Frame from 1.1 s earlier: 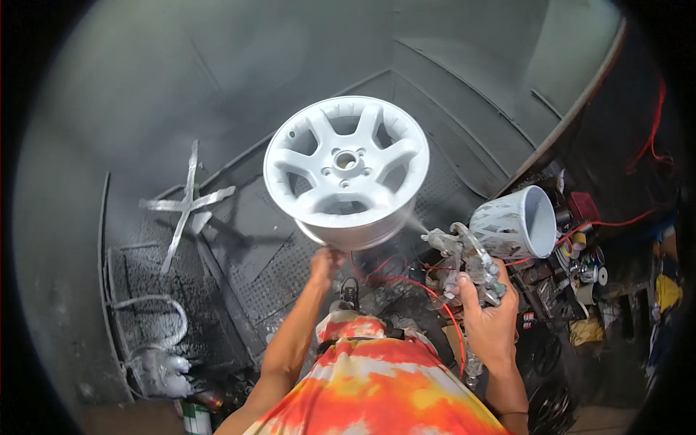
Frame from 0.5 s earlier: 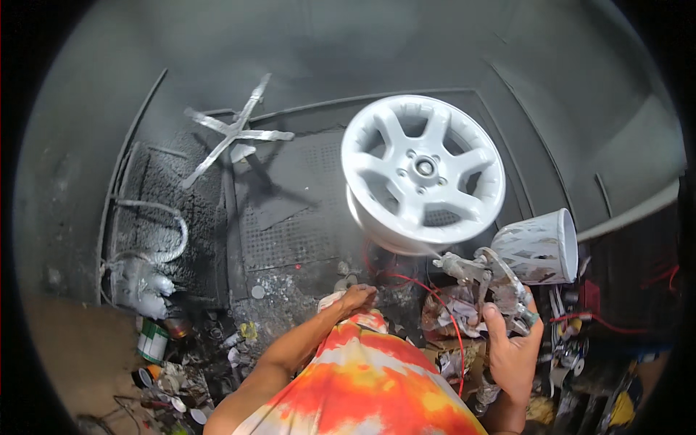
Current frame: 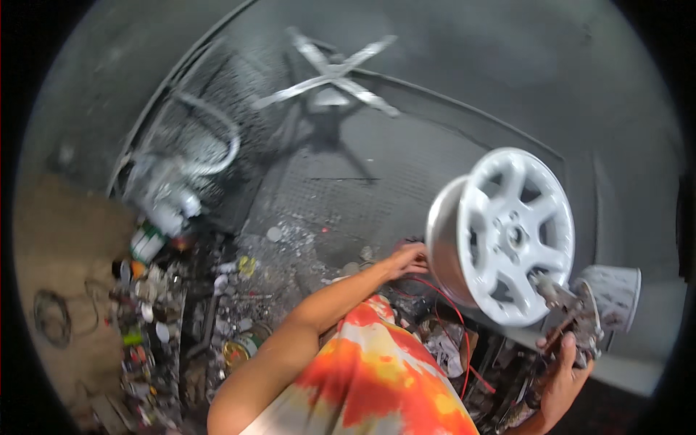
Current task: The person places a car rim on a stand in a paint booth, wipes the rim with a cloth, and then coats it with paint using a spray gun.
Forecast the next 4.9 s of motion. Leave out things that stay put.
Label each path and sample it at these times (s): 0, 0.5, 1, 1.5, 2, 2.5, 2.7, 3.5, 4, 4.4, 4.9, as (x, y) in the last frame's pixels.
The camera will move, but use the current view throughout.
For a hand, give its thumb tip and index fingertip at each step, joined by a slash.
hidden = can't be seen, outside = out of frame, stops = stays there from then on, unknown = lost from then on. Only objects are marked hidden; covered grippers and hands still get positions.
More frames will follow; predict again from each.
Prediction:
paint spray gun with cup: (582, 310) (587, 269) (585, 300) (616, 290) (598, 295) (614, 308) (613, 294) (622, 313) (647, 209) (644, 287) (614, 367)
red air hose: (457, 313) (457, 329) (449, 352) (426, 322) (416, 330) (464, 341) (516, 366) (541, 384) (537, 386) (525, 406) (521, 420)
left hand: (428, 252)/(432, 255) (455, 280)/(463, 281) (477, 285)/(482, 281) (487, 285)/(492, 282) (469, 277)/(474, 279) (445, 259)/(453, 276) (424, 225)/(426, 236) (425, 247)/(429, 251) (419, 220)/(426, 224) (416, 267)/(421, 270) (416, 306)/(417, 308)
right hand: (571, 335)/(568, 331) (581, 292)/(569, 291) (576, 316)/(569, 313) (603, 306)/(596, 307) (585, 315)/(584, 305) (604, 322)/(600, 318) (604, 311)/(606, 304) (608, 325)/(607, 314) (638, 211)/(632, 214) (640, 282)/(635, 286) (604, 374)/(599, 374)

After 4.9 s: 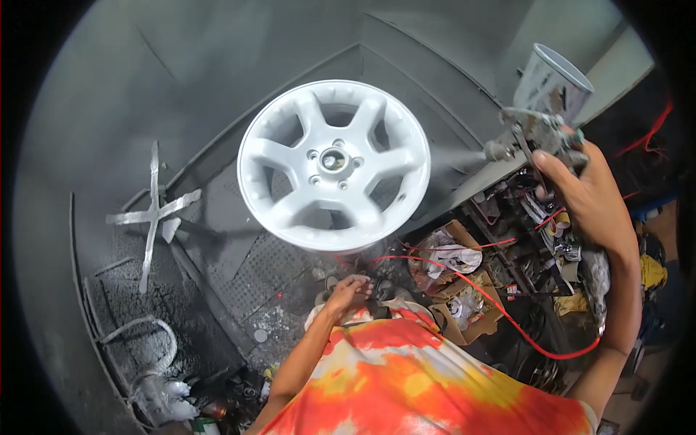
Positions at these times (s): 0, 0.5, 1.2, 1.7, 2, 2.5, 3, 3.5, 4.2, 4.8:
paint spray gun with cup: (542, 133) (467, 149) (468, 103) (533, 142) (529, 176) (508, 94) (195, 300) (135, 422) (136, 418) (141, 415)
red air hose: (495, 304) (470, 281) (475, 278) (501, 288) (509, 282) (484, 296) (407, 385) outside (269, 434) (269, 423)
left hand: (359, 281)/(364, 280) (349, 292)/(349, 295) (302, 251)/(308, 246) (359, 242)/(363, 233) (375, 233)/(380, 226) (443, 272)/(448, 264) (352, 358)/(345, 331) (193, 417)/(204, 417) (175, 423)/(186, 428) (177, 423)/(189, 422)
right hand: (538, 155)/(538, 158) (477, 192)/(464, 164) (469, 138)/(466, 126) (540, 169)/(530, 151) (545, 213)/(535, 198) (521, 141)/(506, 128) (210, 323)/(211, 305) (171, 405)/(156, 384) (371, 305)/(374, 304) (352, 324)/(357, 325)

